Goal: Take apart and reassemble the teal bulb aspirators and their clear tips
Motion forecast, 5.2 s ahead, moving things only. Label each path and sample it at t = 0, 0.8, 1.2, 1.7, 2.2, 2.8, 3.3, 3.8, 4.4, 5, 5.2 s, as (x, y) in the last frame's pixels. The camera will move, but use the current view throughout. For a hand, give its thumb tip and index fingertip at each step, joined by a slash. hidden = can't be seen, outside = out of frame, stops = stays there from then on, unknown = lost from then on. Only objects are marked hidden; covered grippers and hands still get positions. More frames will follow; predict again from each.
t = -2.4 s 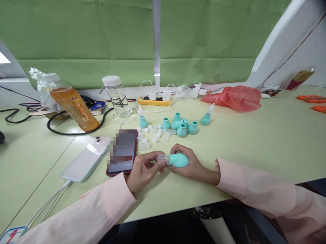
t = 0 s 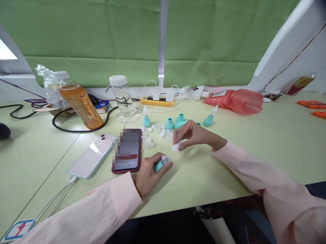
teal bulb with clear collar: (159, 165) (159, 167) (177, 159) (199, 118) stops
translucent pointed tip: (176, 146) (169, 158) (184, 138) (203, 109) stops
clear plastic collar: hidden hidden hidden hidden hidden hidden (162, 151) (165, 158) (163, 157) (166, 157) (166, 157)
left hand: (172, 162)/(168, 167) (170, 165)/(168, 166) (166, 162)/(168, 148) (169, 167)/(174, 169) (169, 168)/(175, 170) (169, 166)/(174, 168) (165, 156)/(163, 151) (168, 162)/(165, 156) (169, 159)/(166, 156) stops
right hand: (178, 151)/(172, 146) (176, 163)/(169, 157) (185, 131)/(184, 134) (204, 102)/(208, 107) (199, 98)/(200, 94) (175, 139)/(170, 140) (163, 142)/(160, 143) (162, 147)/(161, 148) (172, 158)/(167, 155) stops

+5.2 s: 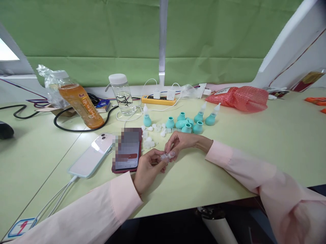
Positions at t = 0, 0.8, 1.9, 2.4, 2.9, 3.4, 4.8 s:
teal aspirator bulb: (187, 129) (187, 129) (186, 131) (171, 151) (169, 154) (165, 153) (158, 160)
clear plastic collar: (167, 157) (166, 156) (163, 157) (164, 152) (164, 152) (157, 152) (172, 154)
left hand: (172, 159)/(167, 156) (170, 158)/(167, 157) (167, 159)/(163, 155) (166, 156)/(168, 147) (168, 156)/(169, 147) (167, 158)/(164, 149) (172, 162)/(166, 155)
right hand: (174, 156)/(167, 155) (169, 155)/(165, 153) (191, 128)/(189, 125) (172, 157)/(171, 149) (169, 156)/(159, 151) (165, 159)/(166, 159) (175, 157)/(169, 157)

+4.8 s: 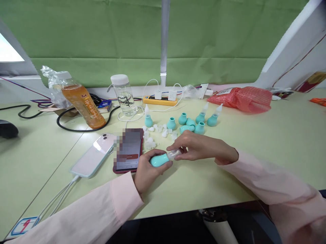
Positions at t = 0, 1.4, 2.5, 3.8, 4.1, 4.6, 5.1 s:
teal aspirator bulb: (159, 161) (159, 162) (158, 163) (156, 164) (167, 145) (195, 112) (186, 113)
clear plastic collar: (173, 155) (170, 156) (170, 156) (166, 156) (175, 134) (197, 108) hidden
translucent pointed tip: hidden hidden hidden (173, 153) (180, 128) (199, 104) hidden
left hand: (173, 163)/(167, 156) (171, 162)/(169, 159) (171, 161)/(169, 157) (168, 161)/(167, 155) (163, 158)/(159, 139) (165, 158)/(170, 151) (165, 159)/(171, 154)
right hand: (176, 158)/(170, 158) (167, 161)/(169, 154) (169, 135)/(165, 135) (177, 156)/(173, 155) (181, 122)/(180, 124) (198, 101)/(198, 106) (192, 106)/(193, 109)

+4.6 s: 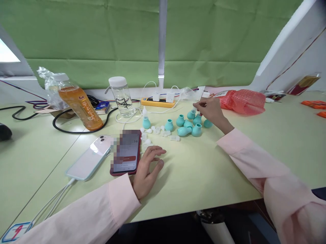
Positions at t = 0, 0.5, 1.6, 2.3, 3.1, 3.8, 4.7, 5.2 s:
teal aspirator bulb: (192, 115) (181, 115) stops
translucent pointed tip: (196, 106) hidden hidden hidden hidden (182, 103) stops
left hand: (162, 160)/(168, 153) (162, 161)/(168, 156) (163, 165)/(170, 159) (164, 167)/(172, 163) (165, 166)/(172, 163) (164, 166)/(171, 163) (168, 171)/(174, 171) (150, 153)/(155, 152)
right hand: (195, 103)/(195, 108) (189, 108)/(190, 111) unknown

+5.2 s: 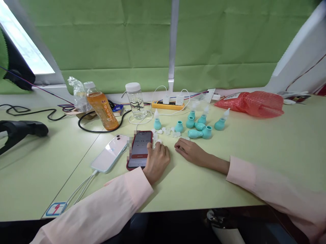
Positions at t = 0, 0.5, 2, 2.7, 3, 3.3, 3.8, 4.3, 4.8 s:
left hand: (162, 152)/(166, 151) (164, 156)/(168, 158) (177, 161)/(177, 158) (176, 159)/(176, 157) (176, 159)/(177, 157) (176, 159)/(177, 157) (178, 161)/(178, 157) (179, 160)/(179, 155) (179, 161)/(180, 157)
right hand: (177, 149)/(175, 150) (179, 153)/(175, 153) (181, 159)/(178, 160) (180, 156)/(177, 156) (180, 158)/(177, 158) (180, 159)/(176, 158) (180, 160)/(177, 157) (179, 158)/(177, 158) (179, 159)/(178, 160)

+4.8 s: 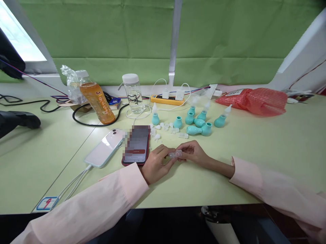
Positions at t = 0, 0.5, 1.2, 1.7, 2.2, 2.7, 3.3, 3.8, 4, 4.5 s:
clear plastic collar: (174, 155) (175, 155) (168, 148) (168, 149) (167, 148) (171, 147) (173, 151) (175, 155) (176, 156) (172, 153)
teal aspirator bulb: (193, 130) (193, 130) (191, 130) (192, 126) (182, 148) (186, 147) (188, 148) (188, 151) stops
left hand: (176, 158)/(178, 154) (177, 160)/(180, 151) (171, 151)/(172, 142) (171, 151)/(170, 146) (169, 151)/(171, 145) (172, 151)/(171, 150) (175, 155)/(172, 156) (174, 160)/(175, 161) (175, 163)/(177, 164) (173, 158)/(175, 158)
right hand: (176, 156)/(175, 157) (176, 156)/(177, 160) (185, 137)/(184, 127) (190, 133)/(188, 124) (183, 147)/(182, 142) (181, 152)/(180, 144) (178, 157)/(179, 148) (178, 160)/(176, 153) (180, 162)/(177, 155) (177, 163)/(177, 155)

